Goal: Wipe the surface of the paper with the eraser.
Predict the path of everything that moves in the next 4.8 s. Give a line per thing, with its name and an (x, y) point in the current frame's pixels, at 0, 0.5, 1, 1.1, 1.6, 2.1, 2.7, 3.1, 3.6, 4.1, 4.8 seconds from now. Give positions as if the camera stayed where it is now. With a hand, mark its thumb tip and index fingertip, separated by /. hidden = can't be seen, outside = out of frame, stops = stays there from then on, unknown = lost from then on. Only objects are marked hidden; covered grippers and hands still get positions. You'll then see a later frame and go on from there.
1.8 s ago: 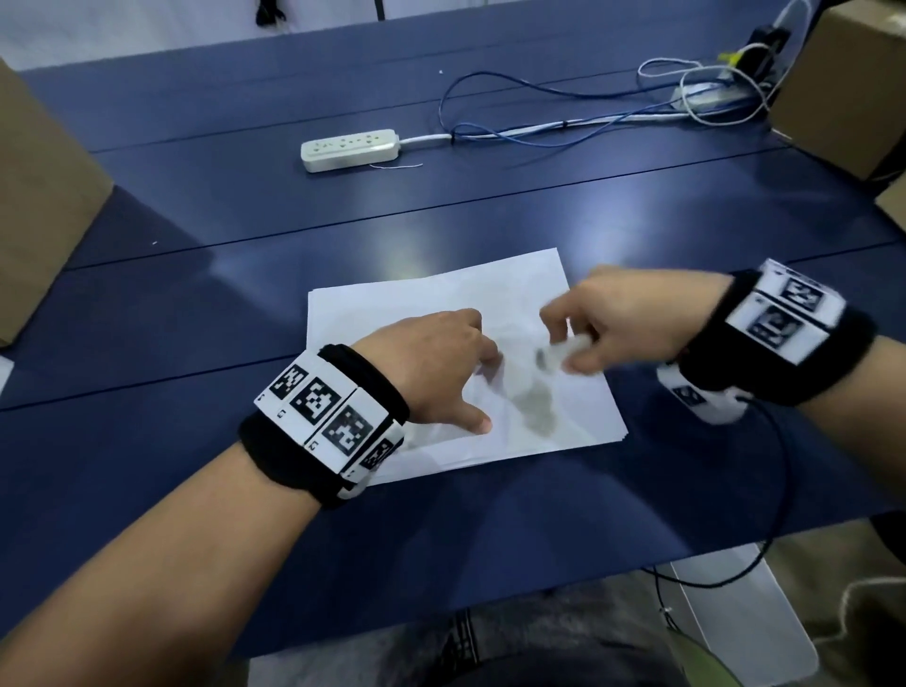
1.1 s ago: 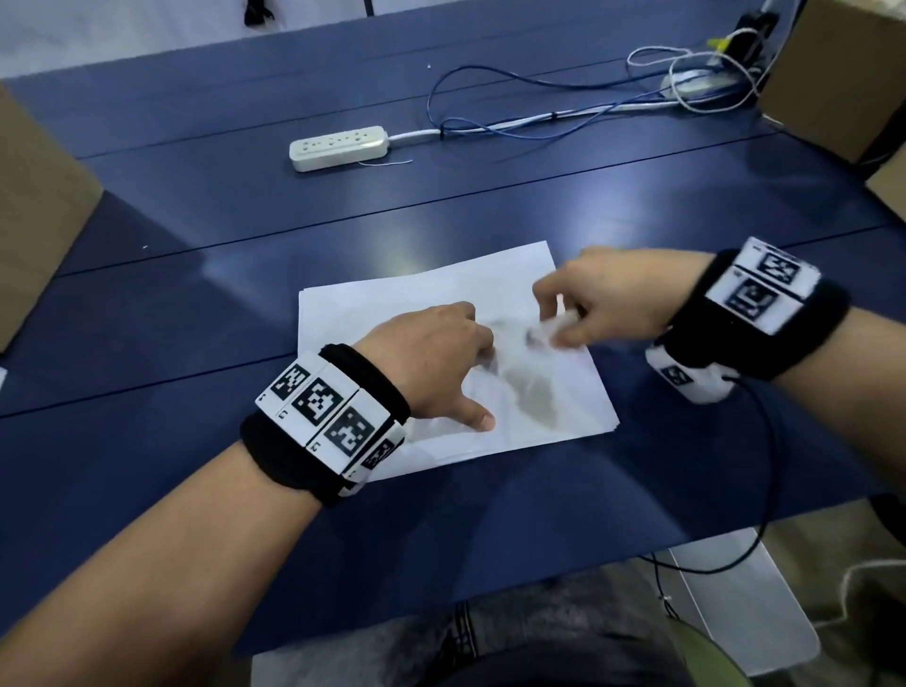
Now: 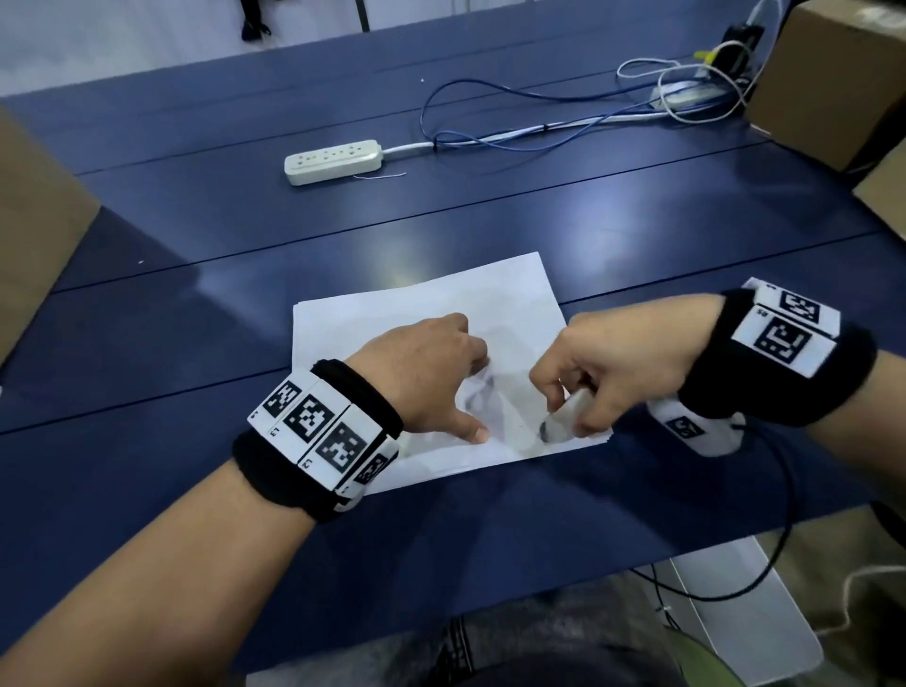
white eraser: (565, 416) (565, 397) (550, 340) (549, 336) (563, 376) (572, 396) (567, 376) (579, 391) (584, 399) (581, 358) (554, 342)
left hand: (490, 433)/(475, 371) (493, 432)/(497, 360) (492, 432)/(495, 365) (492, 432)/(496, 366) (494, 432)/(504, 358) (523, 430)/(501, 361) (529, 433)/(499, 363) (544, 431)/(494, 368) stops
right hand: (570, 432)/(561, 408) (565, 400)/(557, 382) (551, 356)/(548, 341) (554, 349)/(552, 334) (567, 393)/(562, 373) (573, 415)/(570, 391) (568, 398)/(559, 372) (581, 400)/(577, 385) (586, 406)/(580, 393) (581, 374)/(582, 360) (555, 358)/(551, 339)

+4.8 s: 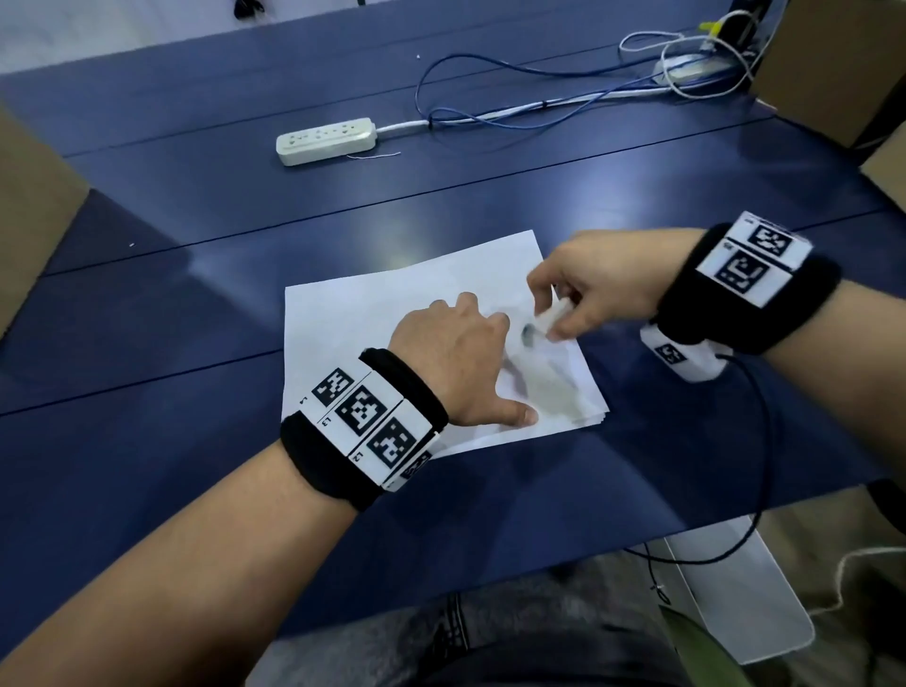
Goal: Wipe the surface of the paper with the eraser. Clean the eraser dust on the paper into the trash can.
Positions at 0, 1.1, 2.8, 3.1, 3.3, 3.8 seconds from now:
white eraser: (546, 322) (569, 372) hidden hidden hidden (758, 383)
white paper sheets: (439, 348) (439, 348) (430, 360) (430, 361) (455, 355) (718, 667)
left hand: (539, 417)/(489, 347) (538, 424)/(487, 349) (365, 403)/(308, 403) (359, 398)/(303, 408) (347, 397)/(297, 417) (570, 656)/(572, 643)
right hand: (549, 339)/(545, 320) (572, 379)/(563, 364) (523, 320)/(538, 310) (529, 319)/(530, 309) (567, 323)/(571, 328) (846, 611)/(847, 631)

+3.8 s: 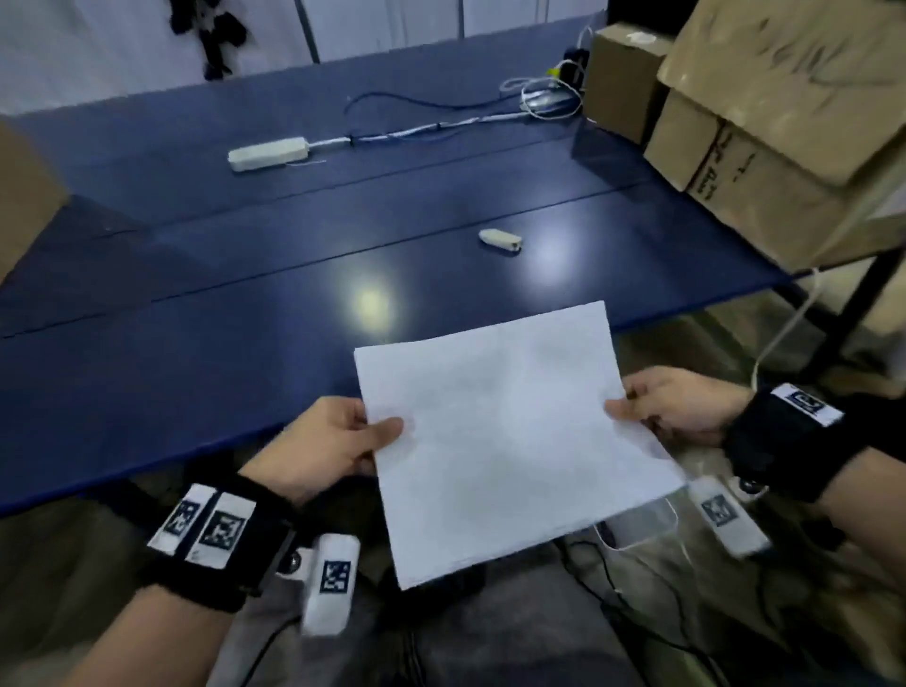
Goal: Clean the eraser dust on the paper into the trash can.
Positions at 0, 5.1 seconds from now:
white paper sheets: (507, 436) (584, 467)
left hand: (403, 426)/(414, 433) (527, 452)/(518, 457)
right hand: (604, 412)/(607, 426) (608, 458)/(613, 478)

